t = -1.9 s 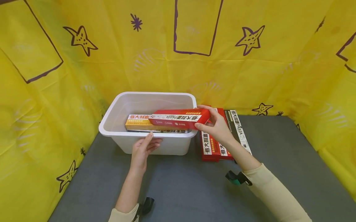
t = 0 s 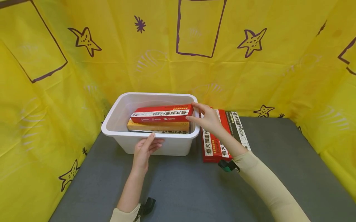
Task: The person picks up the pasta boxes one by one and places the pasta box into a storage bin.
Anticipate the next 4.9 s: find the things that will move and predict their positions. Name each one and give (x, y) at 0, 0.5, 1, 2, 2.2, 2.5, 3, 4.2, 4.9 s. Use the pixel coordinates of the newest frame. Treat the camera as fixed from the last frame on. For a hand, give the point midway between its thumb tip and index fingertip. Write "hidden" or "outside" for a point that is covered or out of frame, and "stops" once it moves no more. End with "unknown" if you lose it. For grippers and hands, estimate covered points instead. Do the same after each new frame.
red pasta box: (209, 133) (209, 133) (209, 133) (209, 133) (209, 133) (212, 128) (212, 129) (213, 128) (218, 127)
right hand: (188, 109) (194, 109) (209, 118) (212, 138) (211, 139) (210, 141) (210, 145) (212, 145) (218, 140)

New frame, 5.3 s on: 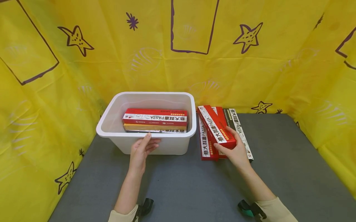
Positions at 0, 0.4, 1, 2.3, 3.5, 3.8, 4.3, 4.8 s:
red pasta box: (216, 125) (218, 125) (221, 126) (235, 115) (197, 125) (193, 124) (186, 127) (184, 124)
right hand: (220, 135) (223, 134) (232, 132) (261, 120) (229, 124) (224, 123) (218, 122) (216, 118)

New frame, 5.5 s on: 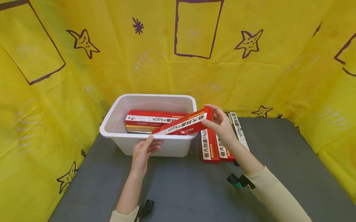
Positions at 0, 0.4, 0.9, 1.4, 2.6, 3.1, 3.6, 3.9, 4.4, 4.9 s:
red pasta box: (182, 124) (179, 126) (174, 126) (166, 130) (157, 133) stops
right hand: (202, 112) (191, 113) (188, 116) (178, 120) (216, 129) (229, 134) (239, 143) (240, 149) (236, 154) (236, 155)

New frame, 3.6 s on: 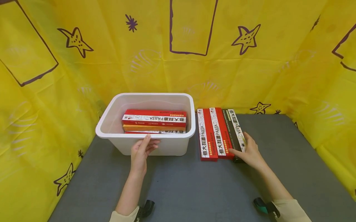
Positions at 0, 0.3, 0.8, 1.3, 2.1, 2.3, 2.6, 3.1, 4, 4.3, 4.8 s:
dark green pasta box: (236, 133) (236, 132) (236, 133) (236, 133) (238, 132) (239, 132) (240, 132) (242, 132) (245, 131) (247, 128) (236, 124)
right hand: (237, 141) (239, 147) (234, 152) (235, 152) (242, 149) (243, 146) (247, 143) (250, 141) (257, 139) (263, 137) (262, 133)

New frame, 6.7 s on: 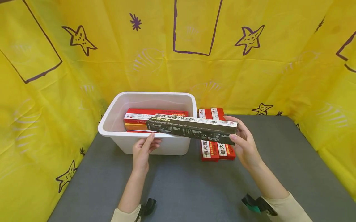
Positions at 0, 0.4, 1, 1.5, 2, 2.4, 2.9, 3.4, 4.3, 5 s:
dark green pasta box: (191, 128) (187, 125) (183, 122) (177, 123) (167, 124) (156, 130) stops
red pasta box: (225, 148) (225, 148) (225, 148) (225, 148) (225, 148) (225, 148) (225, 148) (225, 148) (225, 148) (225, 129)
right hand: (227, 125) (223, 122) (214, 114) (199, 115) (192, 117) (191, 120) (199, 122) (209, 125) (226, 140) (221, 147)

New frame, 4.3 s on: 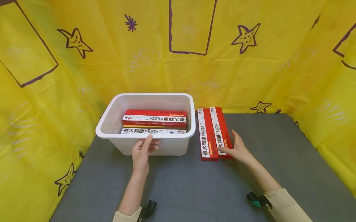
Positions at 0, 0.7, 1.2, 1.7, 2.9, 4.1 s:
red pasta box: (221, 132) (220, 130) (221, 130) (221, 130) (227, 130) (236, 127)
right hand: (224, 139) (220, 146) (221, 146) (221, 146) (233, 146) (250, 130)

